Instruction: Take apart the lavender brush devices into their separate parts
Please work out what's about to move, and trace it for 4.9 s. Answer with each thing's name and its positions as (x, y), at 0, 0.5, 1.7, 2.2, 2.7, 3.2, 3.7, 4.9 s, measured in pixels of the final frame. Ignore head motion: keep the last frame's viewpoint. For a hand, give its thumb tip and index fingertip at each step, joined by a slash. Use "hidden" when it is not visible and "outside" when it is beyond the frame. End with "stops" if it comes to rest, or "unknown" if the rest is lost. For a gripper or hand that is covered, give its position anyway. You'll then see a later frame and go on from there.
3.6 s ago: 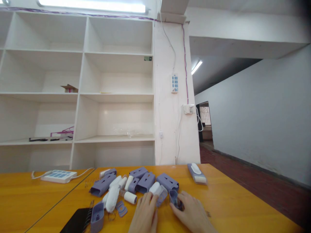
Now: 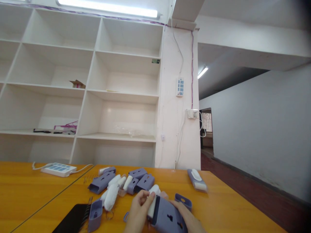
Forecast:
lavender brush body: (169, 216) (171, 216) (171, 223) (173, 219) (169, 224) (172, 225) outside (167, 228)
white lint roller: (152, 206) (155, 206) (156, 210) (159, 203) hidden hidden hidden (153, 210)
left hand: (156, 192)/(154, 200) (160, 200)/(158, 196) (161, 200)/(155, 204) (164, 214)/(162, 193) (157, 199)/(165, 203) (160, 198)/(168, 204) (158, 202)/(167, 206) (148, 193)/(156, 199)
right hand: outside/(167, 203) (173, 232)/(170, 202) outside/(169, 208) (179, 224)/(167, 217) unknown

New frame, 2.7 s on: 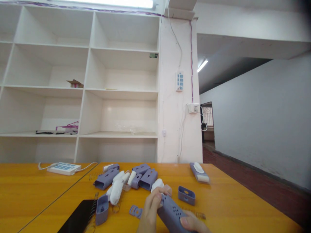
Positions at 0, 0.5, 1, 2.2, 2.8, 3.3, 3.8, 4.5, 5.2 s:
lavender brush body: (173, 214) (176, 215) (180, 222) (172, 218) (171, 218) (174, 208) (176, 206) (196, 190) (180, 212)
white lint roller: hidden hidden hidden (157, 202) (155, 204) (160, 197) (161, 192) (183, 176) (174, 189)
left hand: (161, 192)/(168, 195) (164, 190)/(171, 196) (161, 195)/(171, 198) (151, 186)/(160, 192) (151, 188)/(158, 193) (157, 186)/(159, 189) (154, 182)/(158, 186) (158, 186)/(159, 187) (171, 232)/(173, 189)

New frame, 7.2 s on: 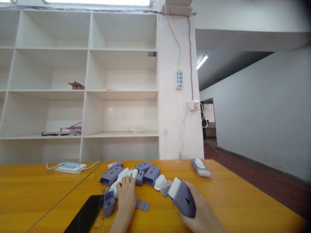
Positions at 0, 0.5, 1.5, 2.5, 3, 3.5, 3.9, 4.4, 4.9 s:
lavender brush body: (185, 199) (188, 193) (187, 194) (186, 195) (183, 200) (183, 203) (184, 204) (184, 205) (193, 210)
white lint roller: (174, 188) (179, 181) (178, 182) (176, 183) (171, 188) (172, 189) (172, 190) (172, 195) hidden
clear plastic roller cover: (166, 186) (166, 186) (166, 190) (169, 199) (163, 183) (170, 188) (171, 190) (171, 195) (173, 204)
left hand: (129, 185)/(134, 182) (130, 183)/(133, 180) (165, 199)/(163, 185) (174, 209)/(173, 194) (162, 181)/(165, 190) (171, 188)/(172, 187) (173, 192)/(175, 196) (173, 203)/(174, 185) (188, 220)/(181, 204)
right hand: (185, 209)/(181, 182) (186, 200)/(186, 178) (185, 201)/(185, 179) (184, 202)/(184, 180) (185, 213)/(178, 181) (185, 215)/(179, 179) (185, 216)/(179, 181) (186, 219)/(179, 184) (199, 189)/(191, 213)

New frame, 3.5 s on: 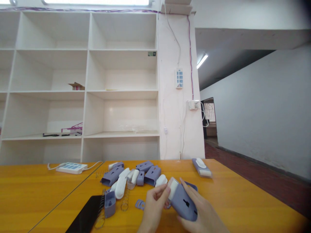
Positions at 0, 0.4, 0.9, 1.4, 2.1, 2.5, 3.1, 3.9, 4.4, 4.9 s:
lavender brush body: (184, 203) (185, 204) (186, 205) (195, 210) (173, 196) (161, 187) (158, 183) stops
clear plastic roller cover: (172, 188) (172, 190) (172, 195) (174, 204) (177, 220) (164, 206) (161, 203) (156, 199) stops
small lavender slotted plate: (167, 205) (167, 205) (167, 205) (167, 205) (167, 205) (167, 205) (167, 205) (183, 211) (174, 220) (175, 211)
metal coil spring: (177, 203) (177, 203) (177, 203) (177, 203) (177, 203) (186, 203) (189, 196) (189, 201) (189, 212) (185, 216)
left hand: (172, 188)/(173, 187) (174, 192)/(177, 196) (175, 203)/(175, 185) (189, 220)/(182, 204) (181, 217)/(174, 188) (166, 202)/(162, 182) (160, 191)/(161, 180) (179, 224)/(183, 206) (176, 222)/(172, 209) (176, 196)/(179, 201)
right hand: (187, 215)/(180, 179) (187, 216)/(181, 181) (187, 219)/(180, 183) (200, 189)/(193, 213) (194, 190)/(193, 195) (187, 204)/(187, 206) (195, 198)/(187, 193) (188, 195)/(187, 202) (181, 209)/(184, 217) (178, 223)/(175, 214)

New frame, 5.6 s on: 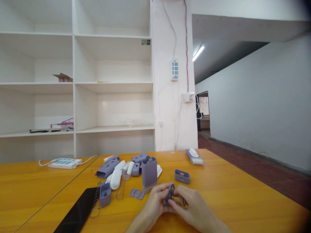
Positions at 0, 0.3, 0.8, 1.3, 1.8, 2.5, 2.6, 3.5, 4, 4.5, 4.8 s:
small lavender slotted plate: (169, 195) (170, 195) (170, 194) (170, 189) (171, 192) (171, 193) (171, 194) (167, 194) stops
left hand: (172, 190)/(175, 185) (173, 191)/(176, 185) (173, 192)/(178, 187) (175, 197)/(179, 188) (178, 197)/(184, 195) (176, 195)/(182, 193) (175, 196)/(182, 195) (176, 197)/(179, 199) stops
right hand: (172, 201)/(171, 200) (171, 198)/(174, 202) (170, 195)/(176, 202) (170, 192)/(174, 199) (171, 193)/(177, 200) (172, 200)/(176, 203) (172, 201)/(175, 203) (174, 199)/(167, 192) (174, 199)/(167, 193) (174, 198)/(170, 195) (174, 198)/(171, 196)

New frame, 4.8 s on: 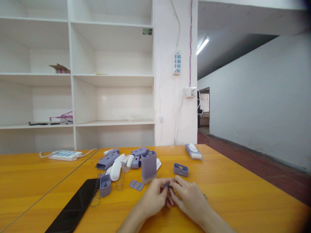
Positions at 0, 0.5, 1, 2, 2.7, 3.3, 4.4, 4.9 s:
left hand: (174, 187)/(179, 190) (172, 192)/(178, 190) (172, 191)/(177, 190) (172, 190)/(177, 188) (172, 187)/(177, 188) (170, 187)/(172, 188) (168, 186)/(174, 183) (168, 182)/(173, 182)
right hand: (173, 190)/(170, 188) (173, 191)/(168, 186) (172, 192)/(167, 185) (174, 190)/(167, 183) (176, 190)/(167, 183) (173, 192)/(166, 186) (172, 190)/(166, 186) (172, 189)/(166, 182)

